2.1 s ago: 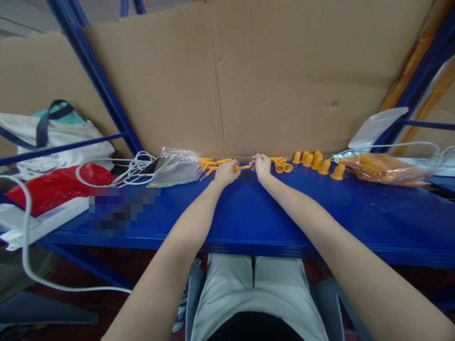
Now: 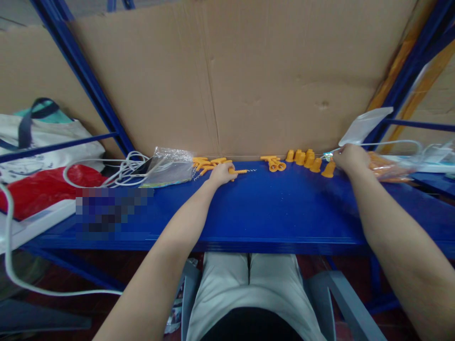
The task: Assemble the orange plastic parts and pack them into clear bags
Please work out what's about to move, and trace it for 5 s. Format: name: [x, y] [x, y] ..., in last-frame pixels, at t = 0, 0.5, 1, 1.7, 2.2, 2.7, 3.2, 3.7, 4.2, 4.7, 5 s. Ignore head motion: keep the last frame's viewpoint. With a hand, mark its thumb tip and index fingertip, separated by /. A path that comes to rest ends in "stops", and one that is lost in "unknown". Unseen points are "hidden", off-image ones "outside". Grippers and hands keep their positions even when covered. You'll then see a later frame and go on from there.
orange T-handle corkscrew: [237, 171] [238, 173] [238, 173] [238, 172] [243, 173] [246, 172] [244, 172] [247, 172] stops
orange bell-shaped plastic sleeve: [329, 170] [323, 170] [315, 171] [295, 166] [270, 173] [270, 172] [273, 170] [268, 169] stops
left hand: [235, 175]/[234, 172] [236, 175]/[235, 172] [235, 175]/[235, 173] [237, 174]/[236, 172] [241, 175]/[240, 171] [244, 175]/[243, 171] [242, 175]/[241, 171] [246, 175]/[245, 171] stops
right hand: [336, 153]/[340, 155] [319, 168]/[323, 173] [313, 173]/[313, 175] [292, 170]/[290, 165] [271, 175]/[266, 169] [271, 173]/[266, 168] [274, 173]/[268, 168] [269, 173]/[264, 162] [269, 164]/[272, 171] [268, 167]/[273, 175] [269, 162]/[271, 175]

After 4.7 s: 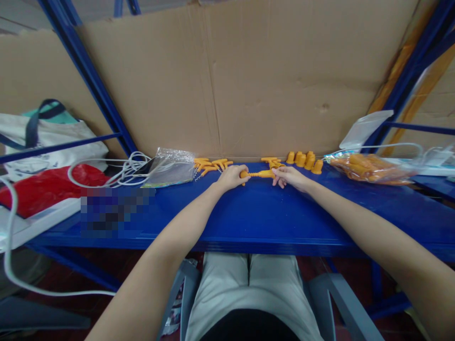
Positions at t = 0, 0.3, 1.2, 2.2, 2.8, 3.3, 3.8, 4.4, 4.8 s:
orange T-handle corkscrew: [248, 174] [248, 175] [247, 174] [243, 170] [257, 162] [263, 161] stops
left hand: [248, 177]/[247, 174] [248, 177]/[247, 173] [248, 176]/[246, 173] [241, 172]/[243, 168] [254, 162]/[258, 162] [255, 158]/[258, 154] unknown
right hand: [268, 168]/[273, 176] [270, 163]/[272, 176] [269, 175]/[268, 173] [275, 162]/[274, 175] [285, 168]/[286, 175] [287, 165]/[288, 171] [318, 158]/[324, 154] [313, 166]/[318, 160] [311, 168]/[316, 161]

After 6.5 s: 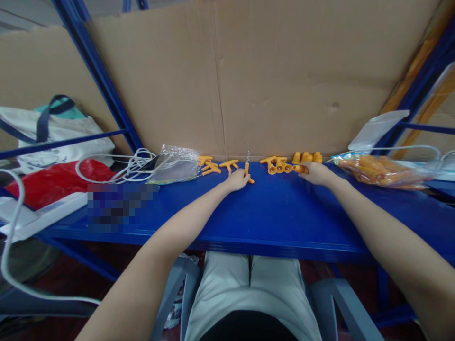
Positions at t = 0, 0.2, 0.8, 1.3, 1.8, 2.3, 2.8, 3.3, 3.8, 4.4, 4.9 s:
orange bell-shaped plastic sleeve: [301, 170] [299, 170] [296, 169] [294, 173] [279, 174] [274, 173] [273, 173] stops
left hand: [249, 174]/[245, 178] [243, 172]/[241, 176] [243, 172]/[242, 176] [247, 173]/[251, 170] stops

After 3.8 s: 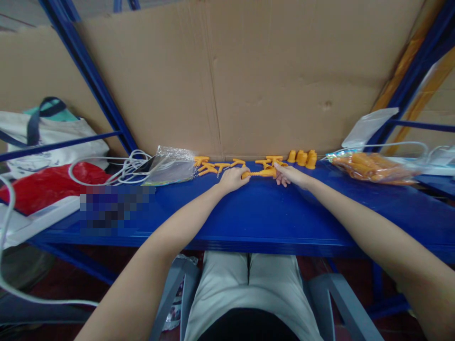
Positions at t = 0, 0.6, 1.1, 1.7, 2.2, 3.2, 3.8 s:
orange T-handle corkscrew: [248, 174] [249, 174] [248, 173] [249, 175] [250, 174] [248, 173] [247, 160]
orange bell-shaped plastic sleeve: [268, 173] [268, 173] [266, 172] [268, 174] [268, 174] [267, 173] [253, 170]
left hand: [247, 176]/[248, 172] [247, 177]/[249, 172] [247, 175]/[249, 172] [248, 177]/[250, 174] [248, 177]/[250, 174] [245, 173]/[247, 170] [244, 161]/[245, 161]
right hand: [270, 164]/[275, 178] [269, 168]/[277, 181] [267, 168]/[270, 174] [268, 173]/[266, 172] [269, 164]/[270, 176] [273, 166]/[272, 172] [281, 169]/[282, 175]

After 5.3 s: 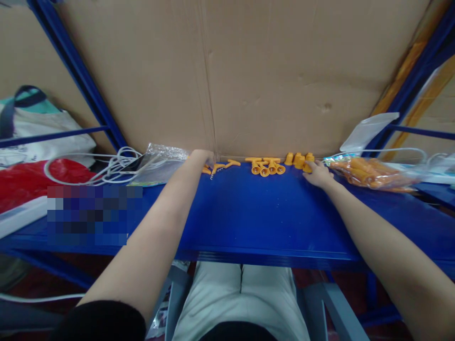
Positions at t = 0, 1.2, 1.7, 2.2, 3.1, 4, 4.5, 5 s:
orange T-handle corkscrew: [218, 167] [220, 162] [234, 154] [231, 172] [235, 175] [239, 177] stops
orange bell-shaped plastic sleeve: [308, 166] [301, 160] [284, 162] [269, 172] [271, 172] [264, 176] stops
left hand: [214, 167]/[217, 162] [215, 167]/[224, 163] [229, 161]/[234, 153] [229, 178]/[233, 170] [233, 180]/[237, 174] [238, 181]/[242, 174] stops
right hand: [302, 172]/[304, 161] [299, 164]/[300, 153] [280, 166]/[276, 159] [269, 174]/[263, 168] [272, 174]/[265, 168] [265, 178]/[257, 170] [261, 176]/[262, 175] [263, 177]/[264, 169]

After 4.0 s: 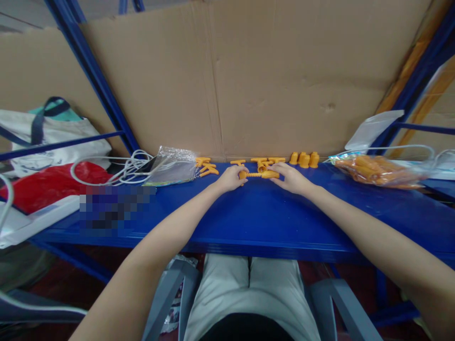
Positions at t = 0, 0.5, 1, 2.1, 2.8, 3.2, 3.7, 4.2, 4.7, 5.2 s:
orange T-handle corkscrew: [247, 175] [246, 174] [247, 174] [247, 175] [248, 174] [247, 174] [247, 175] [248, 175] [239, 170] [240, 166]
orange bell-shaped plastic sleeve: [270, 174] [266, 174] [268, 173] [268, 174] [267, 173] [266, 174] [267, 174] [267, 176] [255, 177] [250, 176]
left hand: [244, 180]/[248, 174] [244, 177]/[246, 172] [245, 178]/[248, 173] [246, 178]/[248, 174] [247, 178]/[248, 174] [247, 177]/[248, 174] [247, 177]/[248, 174] [248, 178]/[249, 175] [236, 172]/[241, 170] [235, 167]/[242, 166]
right hand: [271, 177]/[262, 169] [267, 175]/[267, 174] [269, 176]/[270, 169] [272, 166]/[270, 175] [269, 171]/[268, 174] [268, 175]/[269, 177] [268, 174]/[270, 177] [270, 167]/[273, 182] [273, 170]/[275, 178] [278, 179]/[277, 181]

